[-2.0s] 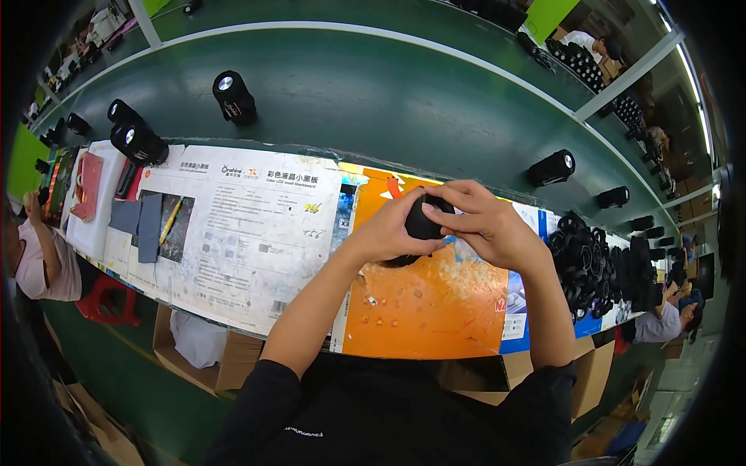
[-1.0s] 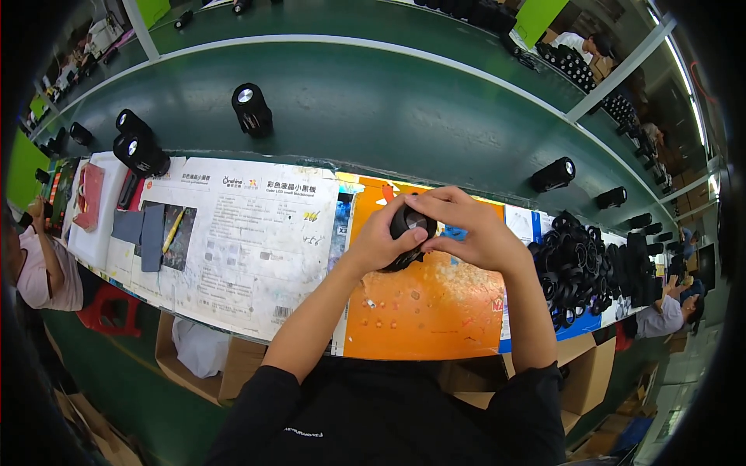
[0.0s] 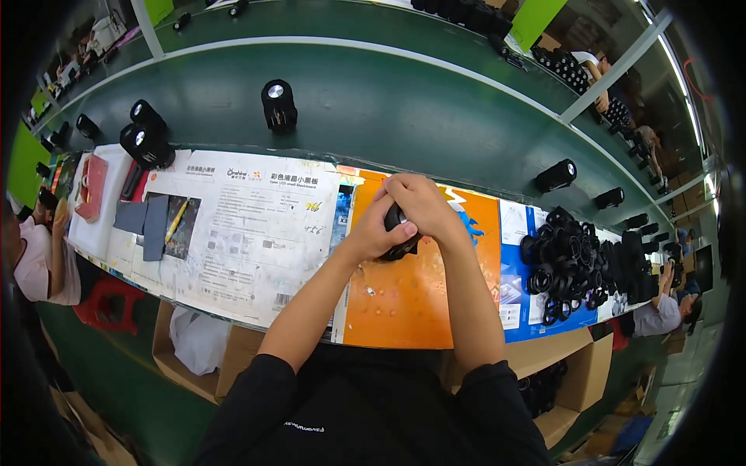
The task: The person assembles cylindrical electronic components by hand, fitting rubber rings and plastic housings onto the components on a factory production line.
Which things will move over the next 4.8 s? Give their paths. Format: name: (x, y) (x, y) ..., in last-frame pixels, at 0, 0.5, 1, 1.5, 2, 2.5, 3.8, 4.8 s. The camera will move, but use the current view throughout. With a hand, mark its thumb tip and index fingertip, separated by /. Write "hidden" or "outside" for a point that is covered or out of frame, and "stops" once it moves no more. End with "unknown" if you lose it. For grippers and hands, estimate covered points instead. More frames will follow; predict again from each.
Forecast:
black cylindrical speaker: (399, 232) (377, 206) (400, 217) (407, 187) (454, 134) (519, 154) stops
black cylindrical speaker: (279, 106) (279, 106) (279, 106) (279, 106) (319, 98) (394, 176) (412, 189) (469, 196)
left hand: (416, 228)/(412, 194) (342, 172)/(380, 176) (402, 206)/(396, 189) (391, 196)/(368, 167) (335, 115)/(305, 94) (375, 176)/(377, 163) (380, 204)/(379, 177) (389, 215)/(386, 181)
right hand: (391, 182)/(384, 195) (404, 201)/(390, 192) (424, 213)/(391, 224) (438, 189)/(425, 187) (453, 129)/(474, 112) (377, 228)/(392, 197) (371, 246)/(388, 206) (543, 263)/(547, 256)

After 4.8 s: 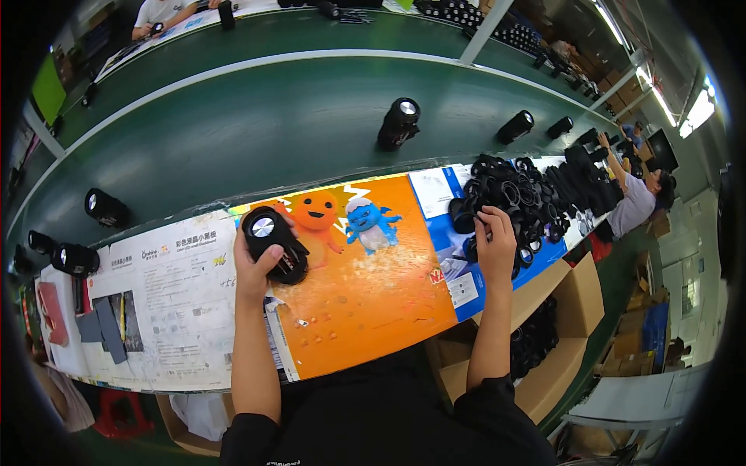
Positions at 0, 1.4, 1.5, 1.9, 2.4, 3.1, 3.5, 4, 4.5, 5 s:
black cylindrical speaker: (275, 246) (286, 251) (287, 251) (290, 249) (296, 246) (292, 247) (305, 249) (303, 249) (290, 190) (323, 130)
black cylindrical speaker: (107, 209) (107, 209) (107, 209) (107, 209) (107, 209) (107, 209) (107, 209) (107, 209) (107, 209) (161, 185)
black end ring: (480, 221) (297, 226) (299, 227) (297, 230) (302, 228) (291, 233) hidden hidden hidden hidden
left hand: (281, 247)/(271, 210) (322, 253)/(305, 210) (325, 253)/(306, 211) (328, 253)/(309, 207) (327, 252)/(308, 204) (328, 256)/(315, 213) (336, 259)/(321, 225) (333, 258)/(319, 219) (210, 193)/(182, 187) (198, 168)/(168, 161)
right hand: (479, 222)/(482, 214) (319, 237)/(312, 226) (320, 239)/(313, 227) (327, 242)/(286, 228) (334, 237)/(291, 235) (312, 229)/(288, 223) (271, 224)/(280, 229) (272, 209)/(272, 217) (322, 167)/(314, 165) (317, 125)/(326, 93)

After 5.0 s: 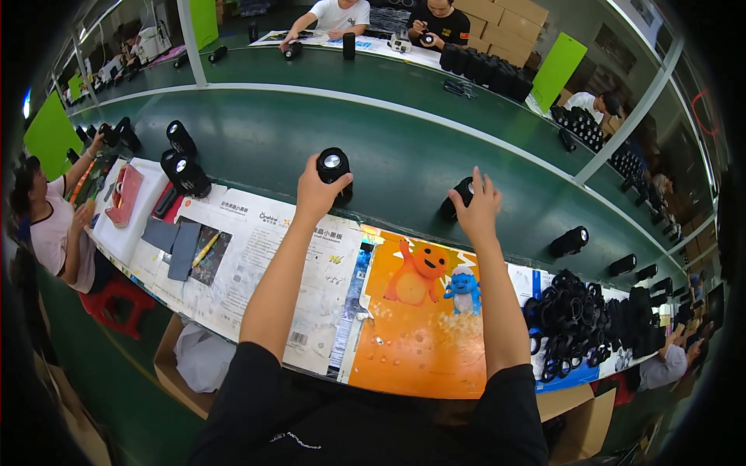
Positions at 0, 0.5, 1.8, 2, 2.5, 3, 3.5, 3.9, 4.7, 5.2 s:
black cylindrical speaker: (459, 199) (506, 213) stops
black cylindrical speaker: (336, 176) (402, 241) (392, 260) (392, 262) (403, 257) (439, 263) (435, 260) (422, 258) (407, 265) (404, 264)
black end ring: hidden hidden hidden hidden (531, 309) (531, 309) (514, 311) (462, 278) (420, 255) (416, 254)
left hand: (351, 177)/(324, 156) (383, 235)/(383, 218) (398, 267)/(397, 241) (396, 270)/(399, 245) (398, 254)/(396, 236) (396, 261)/(392, 241) (384, 244)/(400, 237) (407, 264)/(401, 245) (429, 288)/(422, 250) (429, 287)/(423, 249)
right hand: (456, 193)/(474, 171) (398, 275)/(423, 245) (386, 299)/(402, 267) (385, 301)/(398, 269) (385, 295)/(406, 263) (499, 315)/(505, 309) (518, 313)/(523, 315) (456, 301)/(461, 288) (438, 263)/(438, 260) (435, 275)/(433, 264)

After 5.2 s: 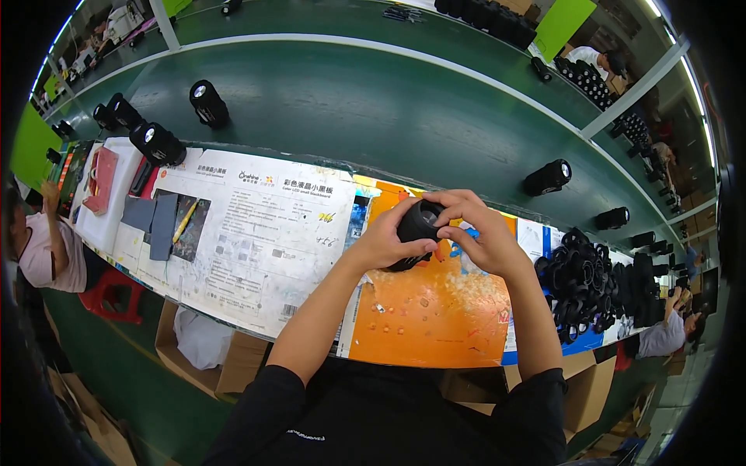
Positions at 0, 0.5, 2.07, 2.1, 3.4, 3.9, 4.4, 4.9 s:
black cylindrical speaker: (413, 235) (416, 234) (412, 241) (408, 241) (412, 216) (415, 212) (424, 205) (443, 141)
black cylindrical speaker: (209, 104) (209, 104) (209, 104) (209, 104) (209, 104) (209, 104) (209, 104) (290, 104)
left hand: (436, 248)/(427, 203) (437, 250)/(429, 204) (435, 247)/(427, 206) (433, 245)/(424, 202) (394, 203)/(405, 179) (391, 202)/(394, 174) (392, 204)/(391, 174) (306, 107)/(263, 88)
right hand: (443, 234)/(440, 221) (448, 234)/(420, 218) (397, 182)/(398, 194) (396, 175)/(395, 188) (439, 225)/(402, 226) (411, 240)/(435, 200) (418, 234)/(449, 200) (463, 156)/(434, 133)

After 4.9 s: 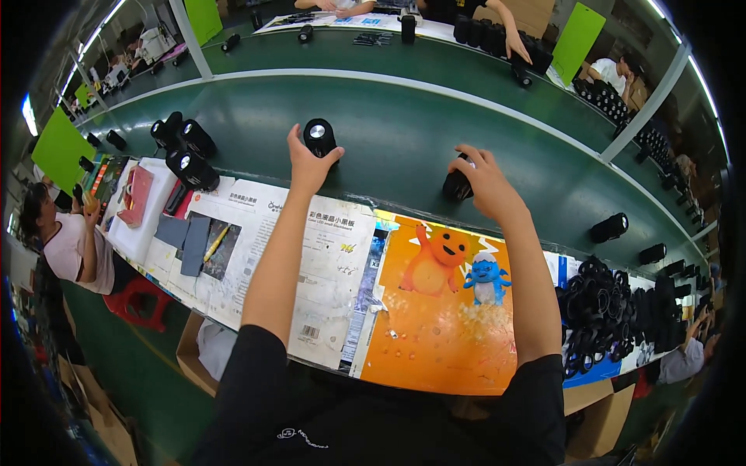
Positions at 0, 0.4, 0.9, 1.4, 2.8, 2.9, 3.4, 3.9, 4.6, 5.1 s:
black cylindrical speaker: (462, 178) (536, 207) stops
black cylindrical speaker: (321, 144) (371, 188) (412, 251) (400, 253) (403, 258) (404, 259) (404, 262) (415, 261) (420, 269) (423, 276)
black end ring: (538, 342) (538, 342) (538, 342) (538, 342) (538, 342) (538, 342) (538, 342) (534, 321) (490, 275) (443, 255)
left hand: (338, 145)/(299, 125) (369, 181)/(353, 175) (407, 243)/(412, 219) (388, 249)/(406, 222) (405, 251)/(411, 227) (404, 252)/(411, 229) (396, 254)/(405, 233) (410, 242)/(421, 227) (437, 276)/(435, 244) (447, 287)/(445, 250)
right hand: (482, 192)/(455, 171) (431, 250)/(440, 209) (413, 287)/(422, 254) (404, 295)/(418, 257) (402, 297)/(416, 258) (402, 298)/(415, 259) (482, 298)/(486, 284) (540, 322)/(547, 319) (492, 285)/(495, 279) (457, 250)/(450, 249)

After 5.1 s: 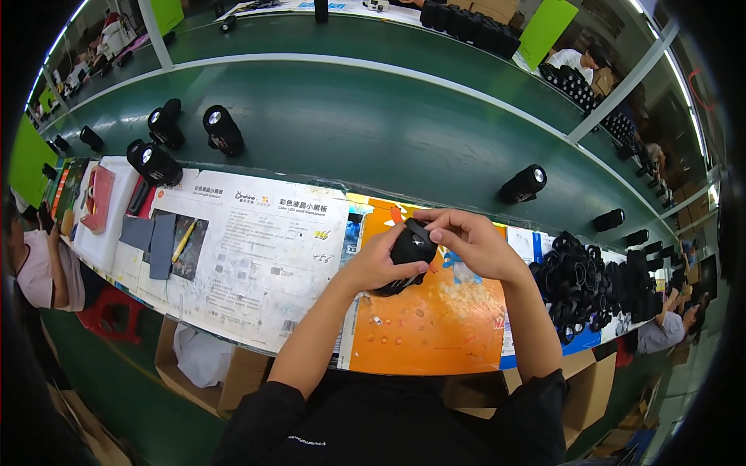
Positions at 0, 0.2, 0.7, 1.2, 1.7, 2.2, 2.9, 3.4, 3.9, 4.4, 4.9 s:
black cylindrical speaker: (404, 259) (400, 259) (403, 256) (404, 256) (408, 262) (410, 262) (388, 252) (384, 235) (439, 170) (465, 165) (465, 165)
black cylindrical speaker: (223, 130) (223, 130) (223, 130) (223, 130) (223, 130) (223, 130) (223, 130) (223, 130) (223, 130) (314, 140) (398, 221)
left hand: (426, 268)/(418, 230) (427, 267)/(420, 230) (430, 271)/(421, 229) (429, 268)/(419, 228) (428, 276)/(420, 238) (430, 286)/(424, 242) (388, 222)/(391, 214) (367, 218)/(377, 199) (348, 189)/(329, 169) (320, 144)/(294, 134) (382, 220)/(381, 199)
right hand: (433, 230)/(425, 228) (433, 243)/(428, 236) (433, 252)/(413, 228) (432, 258)/(410, 235) (375, 204)/(378, 230) (389, 222)/(390, 234) (436, 205)/(417, 208) (424, 243)/(389, 246) (440, 161)/(460, 145) (421, 210)/(432, 182) (389, 261)/(396, 230)

